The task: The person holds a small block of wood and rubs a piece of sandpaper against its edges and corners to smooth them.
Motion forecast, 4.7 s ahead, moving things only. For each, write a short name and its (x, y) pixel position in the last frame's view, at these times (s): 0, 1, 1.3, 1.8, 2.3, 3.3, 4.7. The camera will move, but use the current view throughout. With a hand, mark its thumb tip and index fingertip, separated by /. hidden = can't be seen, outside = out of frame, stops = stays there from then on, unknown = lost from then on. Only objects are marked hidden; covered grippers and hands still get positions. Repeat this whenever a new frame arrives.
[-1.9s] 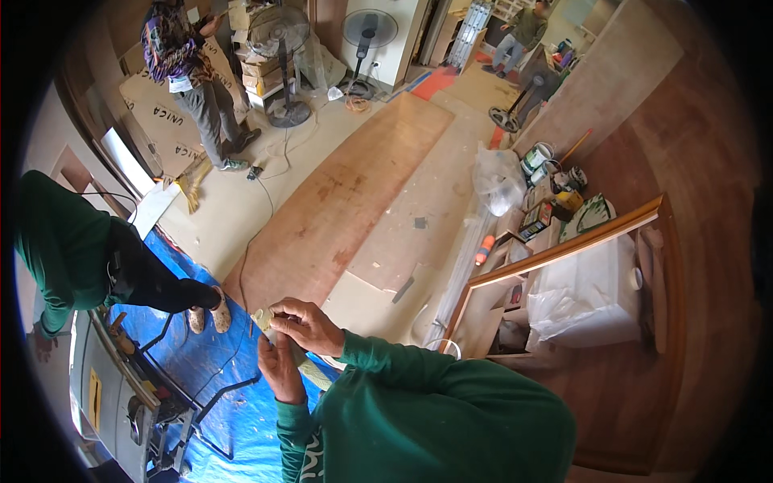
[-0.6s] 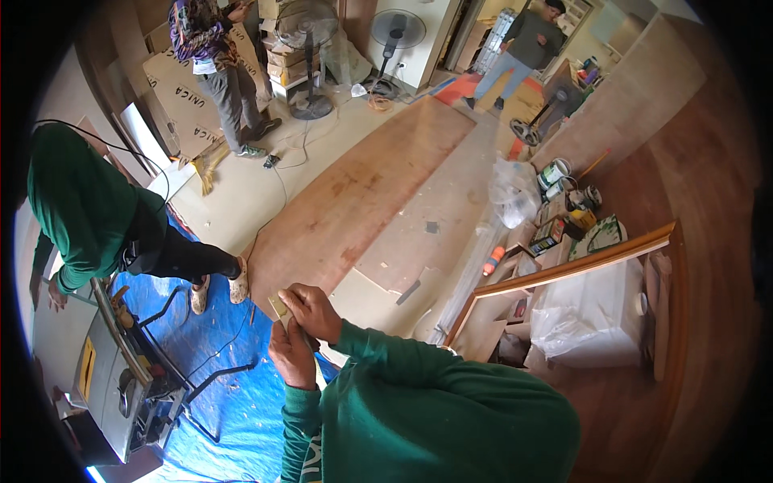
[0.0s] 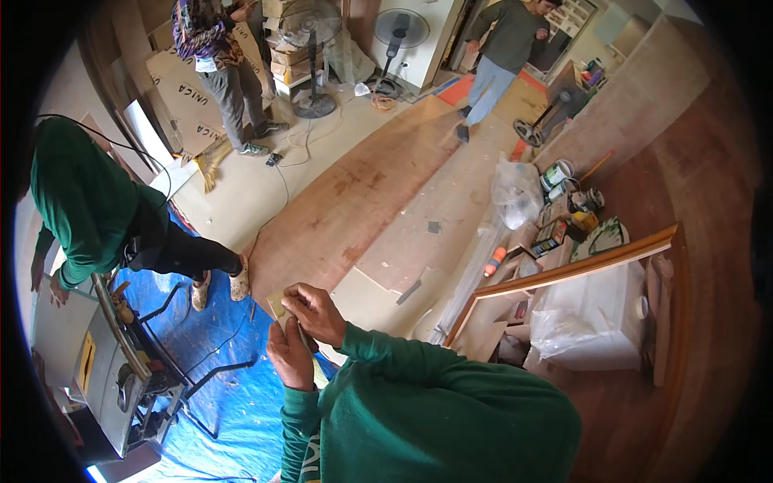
thin pale wood strip: (284, 315) (287, 324) (293, 331) (286, 331) (271, 342) (262, 357) (260, 360)
left hand: (290, 320)/(299, 325) (291, 333)/(299, 340) (293, 340)/(301, 341) (290, 345)/(295, 346) (282, 359)/(287, 360) (270, 360)/(280, 364) (272, 371)/(277, 368)
right hand: (285, 298)/(284, 299) (287, 331)/(279, 307) (290, 337)/(279, 310) (283, 336)/(274, 314) (270, 352)/(258, 329) (239, 347)/(245, 345) (257, 368)/(249, 358)

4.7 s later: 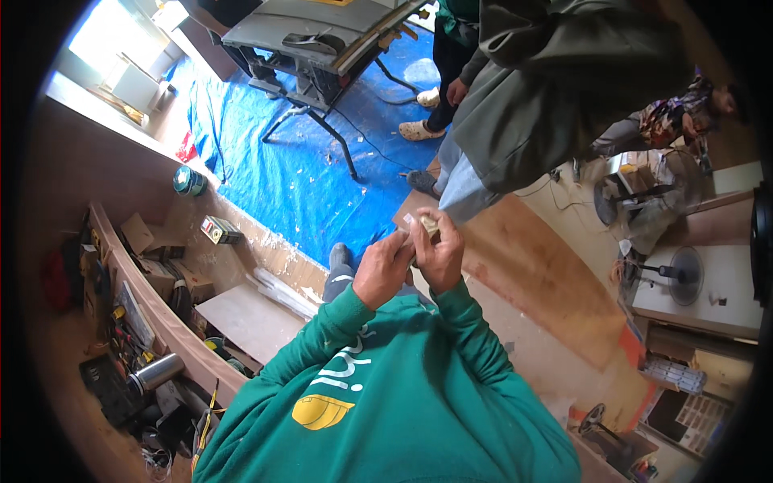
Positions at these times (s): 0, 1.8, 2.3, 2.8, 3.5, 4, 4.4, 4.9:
thin pale wood strip: (423, 229) (398, 259) (394, 265) (393, 270) (368, 252) (315, 297) (284, 186) (254, 158)
left hand: (415, 246)/(415, 248) (390, 266)/(391, 274) (391, 274)/(391, 279) (388, 277)/(386, 279) (366, 264)/(362, 263) (341, 215)/(337, 220) (282, 194)/(285, 194) (261, 170)/(260, 169)
right hand: (413, 226)/(420, 213) (411, 247)/(415, 251) (403, 270)/(404, 255) (399, 272)/(404, 267) (388, 237)/(386, 225) (340, 185)/(337, 178) (283, 177)/(283, 162) (250, 135)/(252, 140)

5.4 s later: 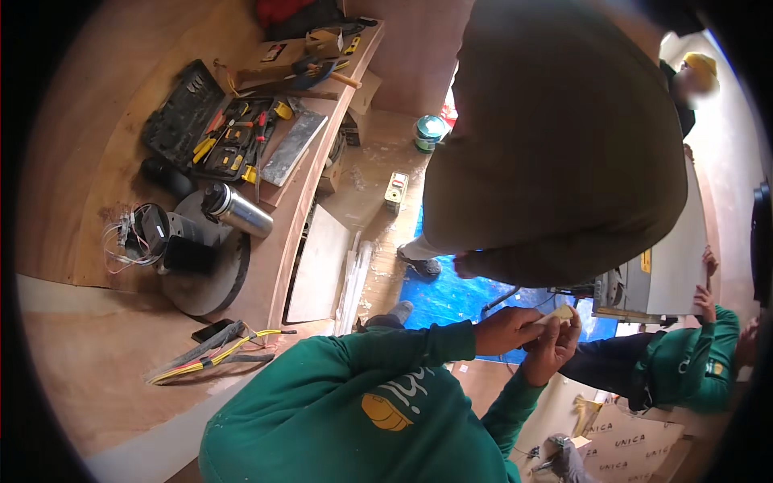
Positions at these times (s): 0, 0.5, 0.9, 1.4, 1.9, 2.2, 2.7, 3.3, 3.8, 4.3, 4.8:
thin pale wood strip: (553, 316) (541, 338) (539, 393) (528, 410) (533, 426) (528, 425) (526, 425) (512, 435) (505, 437) (510, 448) (506, 447)
left hand: (543, 328)/(536, 331) (532, 354)/(530, 354) (527, 401)/(524, 400) (519, 419)/(513, 417) (527, 436)/(518, 436) (522, 437)/(514, 433) (514, 432)/(513, 429) (507, 439)/(499, 441) (500, 446)/(492, 448) (501, 456)/(496, 456) (496, 451)/(493, 450)
right hand: (553, 321)/(569, 307) (556, 331)/(556, 323) (542, 396)/(556, 386) (543, 405)/(537, 403) (541, 427)/(546, 420) (544, 418)/(536, 415) (535, 426)/(537, 420) (530, 440)/(529, 431) (526, 432)/(512, 429) (524, 451)/(520, 446) (520, 460)/(513, 450)

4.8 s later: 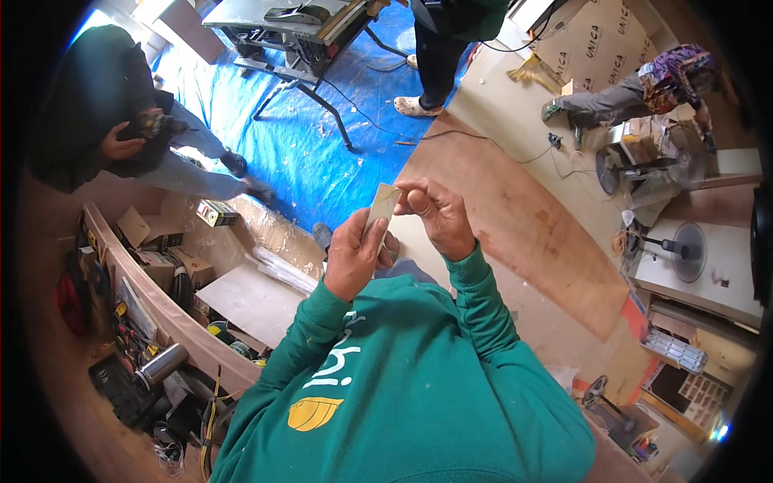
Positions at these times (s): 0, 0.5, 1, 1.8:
thin pale wood strip: (382, 208) (393, 221) (393, 238) (384, 235)
left hand: (385, 222)/(389, 224) (398, 234)/(401, 228) (397, 250)/(389, 259) (382, 237)/(373, 242)
right hand: (412, 192)/(400, 195) (408, 206)/(409, 208) (405, 225)/(410, 230) (390, 221)/(394, 233)

